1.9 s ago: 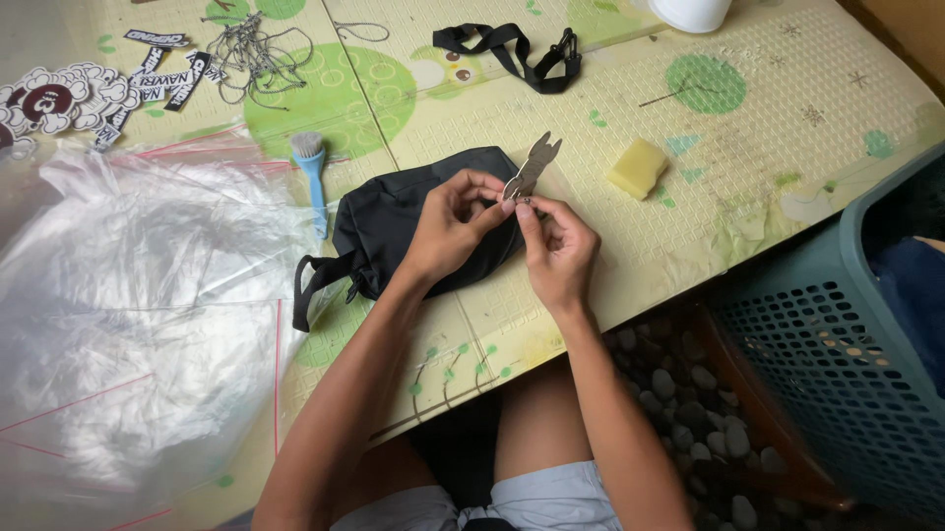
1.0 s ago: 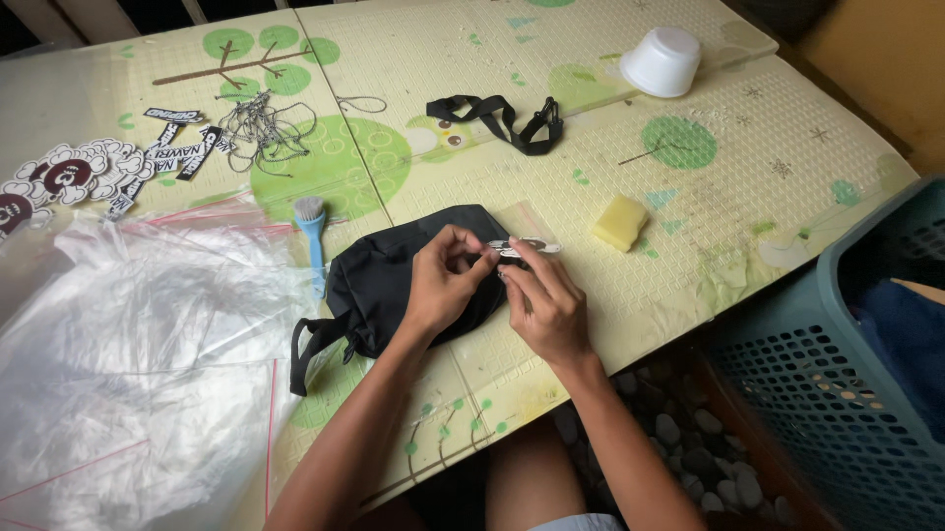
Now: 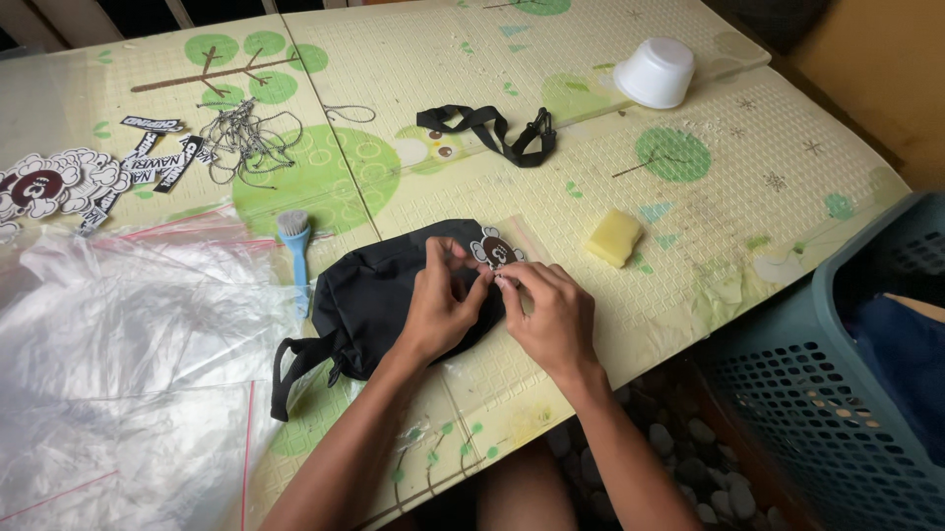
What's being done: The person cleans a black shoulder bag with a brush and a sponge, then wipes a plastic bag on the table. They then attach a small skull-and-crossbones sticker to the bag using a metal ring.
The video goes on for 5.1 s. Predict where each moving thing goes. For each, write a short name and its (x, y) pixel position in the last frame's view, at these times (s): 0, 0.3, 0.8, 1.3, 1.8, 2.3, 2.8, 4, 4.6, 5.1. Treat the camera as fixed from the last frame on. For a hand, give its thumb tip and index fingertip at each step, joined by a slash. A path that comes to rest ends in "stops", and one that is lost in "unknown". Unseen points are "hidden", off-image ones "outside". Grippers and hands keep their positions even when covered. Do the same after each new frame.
left hand: (483, 275)/(462, 254) (487, 285)/(468, 254) (486, 292)/(470, 251) (490, 285)/(466, 264) (491, 284)/(495, 279) (490, 278)/(492, 278) (487, 276)/(489, 273) (485, 280)/(482, 277) (482, 282)/(482, 277) (480, 285)/(494, 282)

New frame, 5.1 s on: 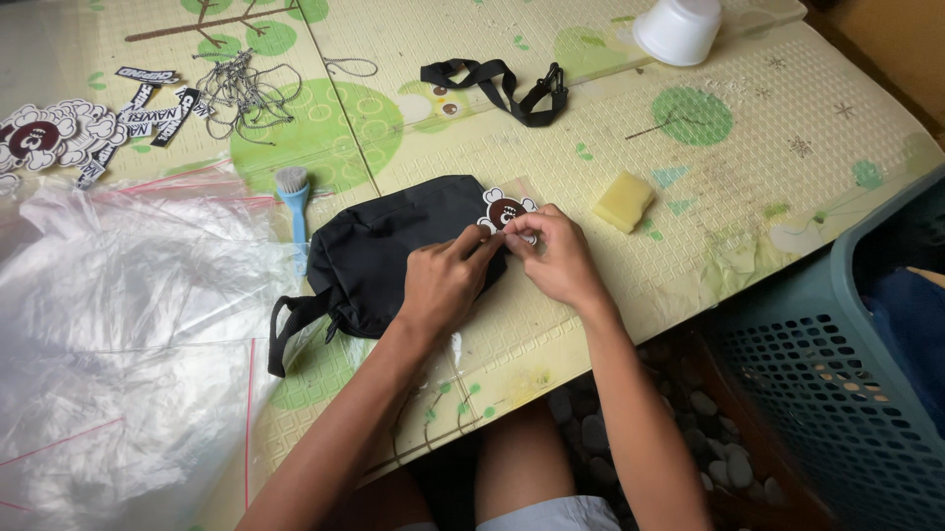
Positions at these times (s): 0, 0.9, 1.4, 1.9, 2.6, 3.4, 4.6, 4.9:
black shoulder bag: (396, 252) (395, 251) (397, 252) (402, 253) (404, 252) (406, 255) (418, 283) (415, 311)
skull-and-crossbones sticker tag: (506, 214) (510, 223) (515, 220) (519, 227) (496, 202) (537, 286) (561, 282) (518, 234)
left hand: (483, 247)/(498, 244) (490, 249)/(491, 241) (488, 255)/(493, 244) (491, 264)/(490, 255) (441, 225)/(447, 227) (495, 239)/(473, 227) (376, 233)/(361, 239) (380, 234)/(369, 212)
right hand: (508, 239)/(506, 235) (510, 248)/(504, 225) (519, 244)/(511, 232) (517, 251)/(530, 210) (476, 200)/(471, 156) (542, 290)/(560, 241) (531, 206)/(520, 218) (526, 162)/(537, 154)

